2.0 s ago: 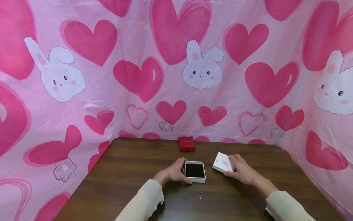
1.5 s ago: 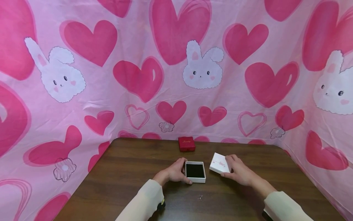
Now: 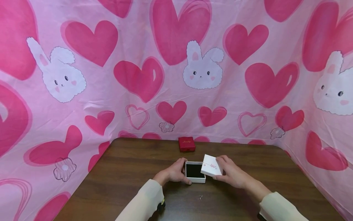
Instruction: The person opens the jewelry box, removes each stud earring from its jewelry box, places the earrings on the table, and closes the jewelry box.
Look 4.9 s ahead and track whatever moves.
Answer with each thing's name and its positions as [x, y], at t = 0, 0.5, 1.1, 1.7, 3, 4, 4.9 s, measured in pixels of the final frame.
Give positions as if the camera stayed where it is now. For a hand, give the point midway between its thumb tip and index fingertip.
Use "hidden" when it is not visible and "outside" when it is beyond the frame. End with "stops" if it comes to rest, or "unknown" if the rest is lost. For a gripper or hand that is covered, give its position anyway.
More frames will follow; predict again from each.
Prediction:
white jewelry box lid: [211, 166] [209, 167] [205, 169] [202, 170] [197, 169] stops
white jewelry box base: [195, 172] [194, 172] [192, 173] [191, 173] [193, 178] stops
right hand: [215, 170] [212, 171] [208, 173] [204, 174] [199, 172] stops

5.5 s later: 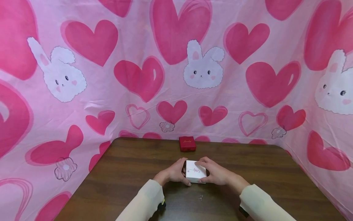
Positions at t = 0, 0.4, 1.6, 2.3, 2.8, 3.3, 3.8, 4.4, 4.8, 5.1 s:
white jewelry box lid: [195, 170] [195, 171] [195, 171] [195, 169] [198, 167] [204, 162] [216, 158] [227, 157] [233, 159] [233, 159]
white jewelry box base: [195, 180] [195, 181] [195, 181] [195, 179] [198, 177] [204, 172] [214, 167] [225, 165] [230, 166] [231, 166]
left hand: [190, 175] [191, 174] [191, 175] [190, 173] [192, 169] [193, 173] [189, 166] [187, 155] [188, 150] [187, 146]
right hand: [197, 174] [197, 176] [197, 173] [197, 173] [200, 171] [207, 166] [219, 162] [231, 161] [237, 163] [238, 164]

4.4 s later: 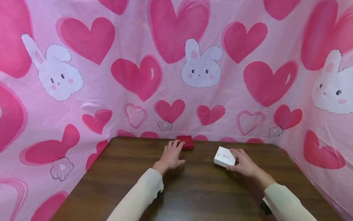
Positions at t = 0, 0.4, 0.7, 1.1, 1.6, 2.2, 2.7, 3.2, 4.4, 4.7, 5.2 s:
white jewelry box lid: [225, 157] [230, 158] [231, 158] [231, 158] [234, 158] stops
left hand: [185, 154] [186, 149] [185, 145] [183, 144] [184, 145] [185, 147] [187, 147] [187, 146] [183, 148] stops
right hand: [228, 161] [235, 162] [235, 163] [236, 164] [228, 162] [218, 167] [216, 168] [215, 168] [208, 166] [205, 164] [200, 162]

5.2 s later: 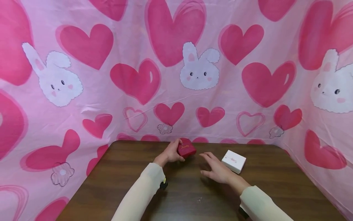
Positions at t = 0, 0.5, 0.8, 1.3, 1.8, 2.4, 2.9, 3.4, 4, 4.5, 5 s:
red jewelry box lid: [186, 147] [187, 149] [188, 153] [191, 159] [192, 166] [193, 169] stops
red jewelry box base: [188, 154] [189, 157] [190, 160] [192, 168] [193, 174] [194, 177] stops
left hand: [183, 153] [185, 156] [187, 159] [189, 164] [190, 171] [191, 174] [191, 172] [189, 171] stops
right hand: [200, 165] [197, 164] [196, 164] [195, 164] [193, 168] [193, 172] stops

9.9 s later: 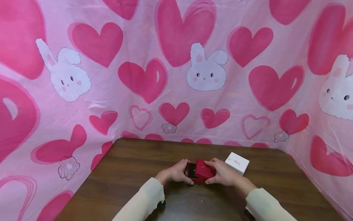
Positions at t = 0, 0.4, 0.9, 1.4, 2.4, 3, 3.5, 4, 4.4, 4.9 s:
red jewelry box lid: [205, 169] [207, 169] [208, 169] [209, 169] [213, 168] [217, 170] [220, 171] [222, 173] stops
right hand: [205, 174] [208, 173] [208, 173] [209, 174] [214, 173] [219, 175] [220, 176] [223, 178] stops

